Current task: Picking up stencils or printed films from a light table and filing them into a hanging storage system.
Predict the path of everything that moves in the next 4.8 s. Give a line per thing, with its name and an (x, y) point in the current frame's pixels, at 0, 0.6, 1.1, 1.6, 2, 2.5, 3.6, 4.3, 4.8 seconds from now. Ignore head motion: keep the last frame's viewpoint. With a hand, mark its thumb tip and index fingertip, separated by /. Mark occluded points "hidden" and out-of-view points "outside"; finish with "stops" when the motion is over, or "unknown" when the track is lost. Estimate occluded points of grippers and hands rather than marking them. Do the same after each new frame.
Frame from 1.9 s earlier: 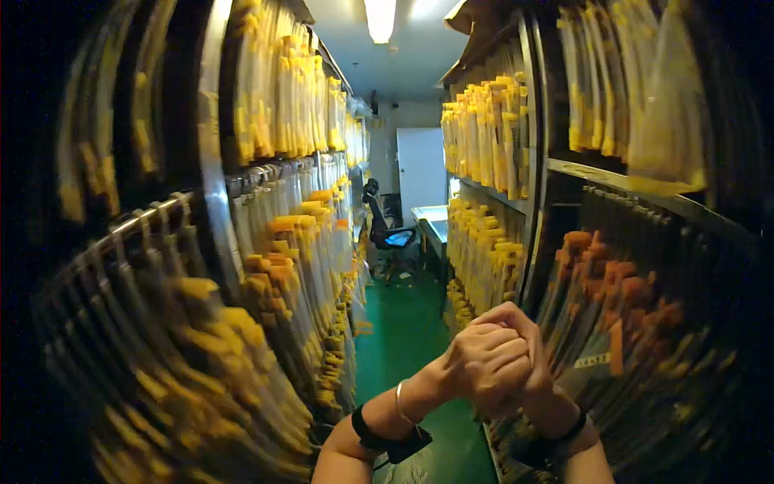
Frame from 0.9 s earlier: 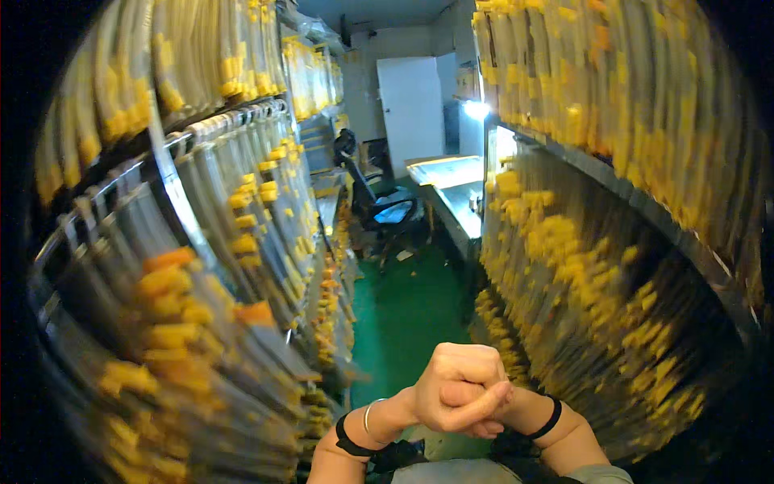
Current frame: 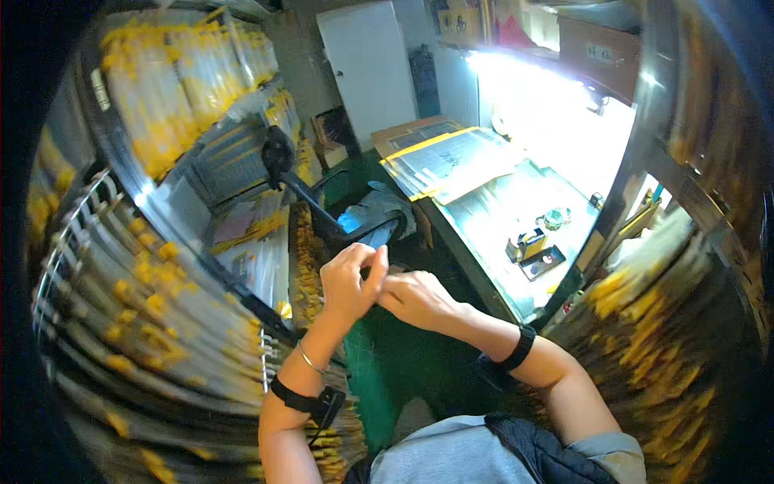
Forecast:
yellow-edged film sleeve with two number labels (22478): (444, 162) (426, 141) (428, 138) (423, 132) (417, 154) (417, 180) (382, 292) (411, 431) (430, 477)
left hand: (380, 255)/(372, 270) (427, 207)/(422, 200) (426, 205)/(425, 197) (426, 174)/(425, 176) (434, 226)/(427, 225) (414, 242)/(414, 236) (398, 438)/(395, 435) outside outside
right hand: (379, 308)/(389, 303) (478, 329)/(483, 330) (461, 321)/(465, 324) (453, 310)/(459, 311) (444, 246)/(437, 260) (445, 247)/(449, 245) (430, 319)/(432, 298) (451, 414)/(444, 391) (472, 459)/(461, 438)

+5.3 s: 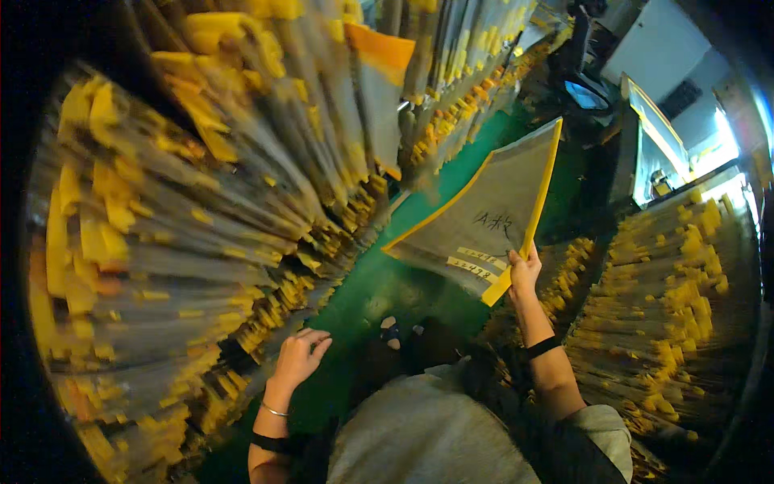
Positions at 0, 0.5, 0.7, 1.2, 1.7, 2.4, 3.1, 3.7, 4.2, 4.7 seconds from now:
yellow-edged film sleeve with two number labels (22478): (493, 214) (450, 249) (436, 278) (412, 315) (371, 296) stops
left hand: (330, 344)/(327, 338) (300, 377)/(298, 371) (285, 388)/(284, 383) (288, 409)/(288, 404) (307, 357)/(306, 355) (305, 357)/(304, 354) (304, 351)/(301, 347) (283, 321)/(276, 319) stops
right hand: (509, 254)/(521, 234) (471, 291)/(486, 272) (450, 328)/(468, 310) (429, 337)/(438, 323) (430, 329)/(432, 321) (316, 315)/(305, 315) (290, 311)/(280, 316) (282, 308)/(286, 305) (289, 295)/(292, 296) (288, 303)/(287, 297)

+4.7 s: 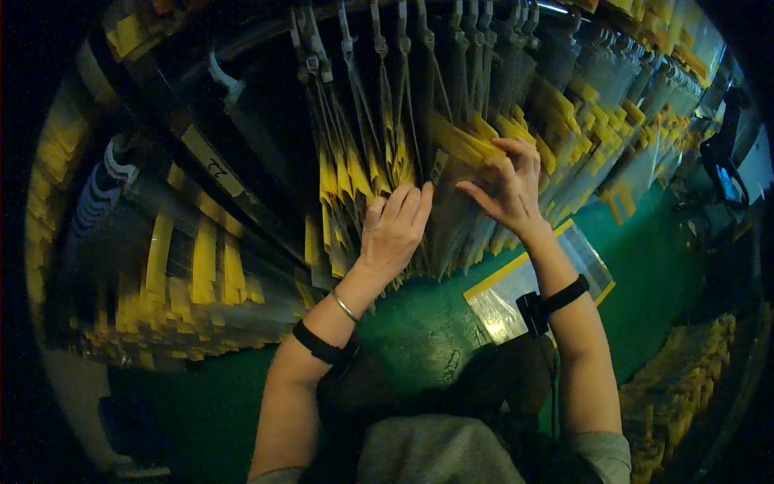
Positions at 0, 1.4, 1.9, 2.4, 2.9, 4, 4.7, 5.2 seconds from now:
yellow-edged film sleeve with two number labels (22478): (532, 284) (532, 284) (532, 284) (550, 294) (573, 310) hidden (616, 358) (586, 350)
left hand: (423, 213)/(426, 187) (436, 256)/(429, 256) (417, 244)/(417, 239) (408, 249)/(409, 244) (414, 256)/(416, 247) (426, 261)/(430, 242) stops
right hand: (467, 184)/(488, 159) (490, 203)/(510, 182) (529, 373)/(528, 375) (541, 366)/(536, 368) (564, 369)/(565, 370) unknown

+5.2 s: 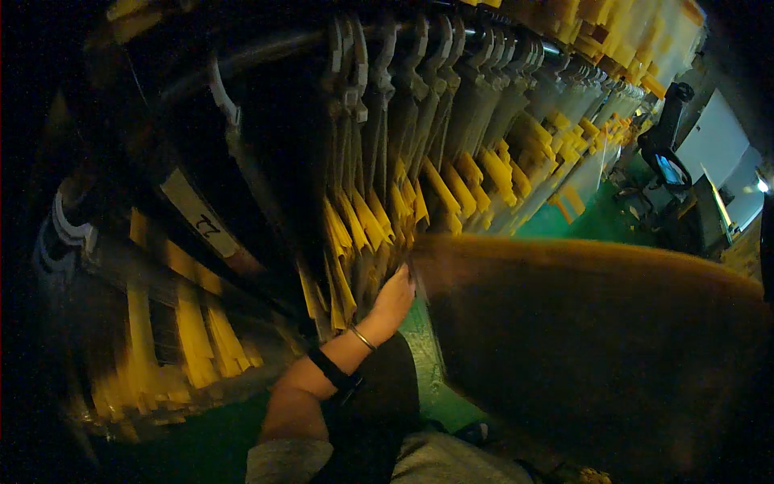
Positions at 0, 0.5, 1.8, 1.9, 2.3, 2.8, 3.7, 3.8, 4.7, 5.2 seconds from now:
yellow-edged film sleeve with two number labels (22478): (580, 345) (559, 292) (439, 262) (442, 261) (427, 247) (418, 247) hidden hidden hidden hidden
left hand: (405, 290)/(403, 273) (442, 323)/(444, 322) (433, 309)/(440, 299) (435, 306)/(440, 296) (417, 287)/(418, 283) (423, 285)/(435, 285) (725, 187)/(722, 202) (733, 180)/(731, 196) (725, 153)/(726, 161) (706, 174)/(704, 173)
right hand: (716, 395)/(725, 377) (683, 377)/(699, 354) (464, 308)/(466, 297) (467, 308)/(469, 297) (433, 271)/(438, 260) (430, 275)/(432, 267) (685, 186)/(690, 210) (693, 181)/(698, 204) (715, 157)/(715, 163) (708, 179)/(708, 189)

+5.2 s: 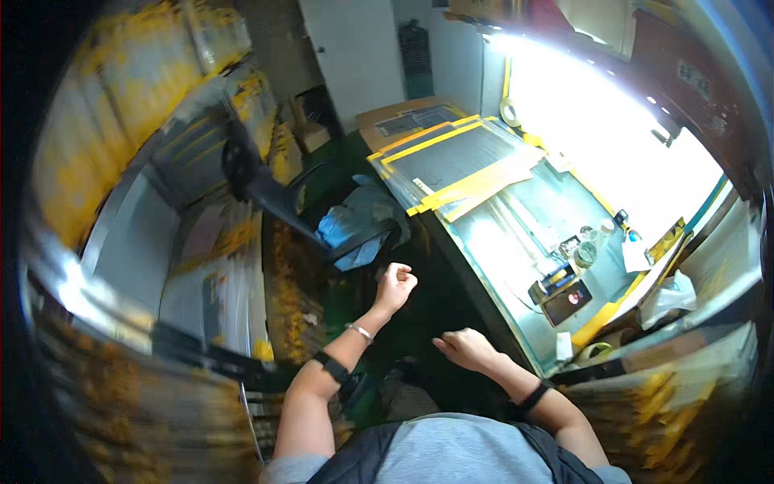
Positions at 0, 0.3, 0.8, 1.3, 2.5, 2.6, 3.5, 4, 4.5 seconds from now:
yellow-edged film sleeve with one number label (14611): (455, 161) (455, 161) (445, 151) (440, 147) (476, 251) (488, 276) outside outside outside
left hand: (413, 276)/(407, 269) (428, 217)/(424, 209) (435, 212)/(431, 204) (444, 203)/(441, 203) (474, 266)/(476, 258) (479, 285)/(476, 278) (653, 461)/(620, 466) outside unknown
right hand: (435, 343)/(450, 349) (469, 332)/(476, 337) (464, 318)/(468, 319) (452, 300)/(455, 304) (486, 297)/(492, 276) (492, 300)/(502, 291) unknown

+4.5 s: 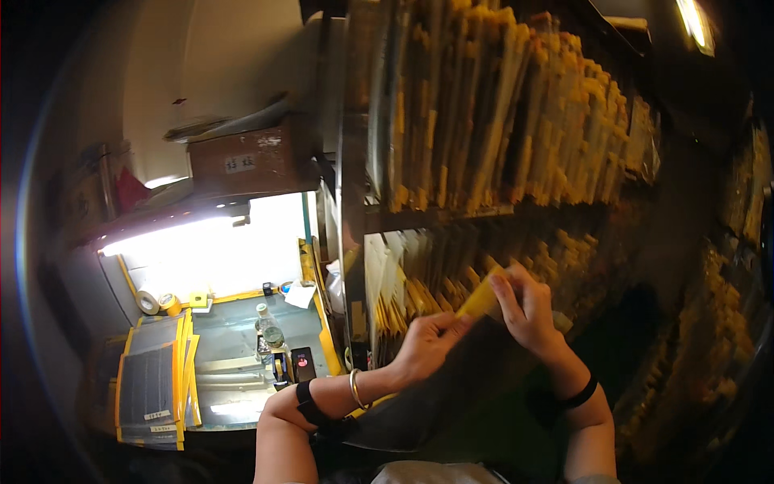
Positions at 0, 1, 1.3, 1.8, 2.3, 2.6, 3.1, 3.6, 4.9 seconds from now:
yellow-edged film sleeve with one number label (14611): (435, 375) (469, 393) (465, 377) (558, 357) (627, 296) (646, 282) (658, 263) (657, 239) (644, 199)
left hand: (469, 318)/(458, 339) (480, 236)/(438, 174) (519, 351)/(516, 320) (571, 313)/(560, 322) (627, 273)/(622, 282) (645, 263)/(642, 270) (658, 245)/(656, 250) (665, 224)/(660, 226) (639, 163)/(644, 159)
right hand: (494, 280)/(500, 281) (524, 309)/(540, 329) (534, 289)/(553, 312) (630, 295)/(629, 297) (657, 275)/(657, 276) (667, 259)/(669, 258) (670, 238)/(672, 236) (664, 209)/(666, 215) (644, 160)/(643, 156)

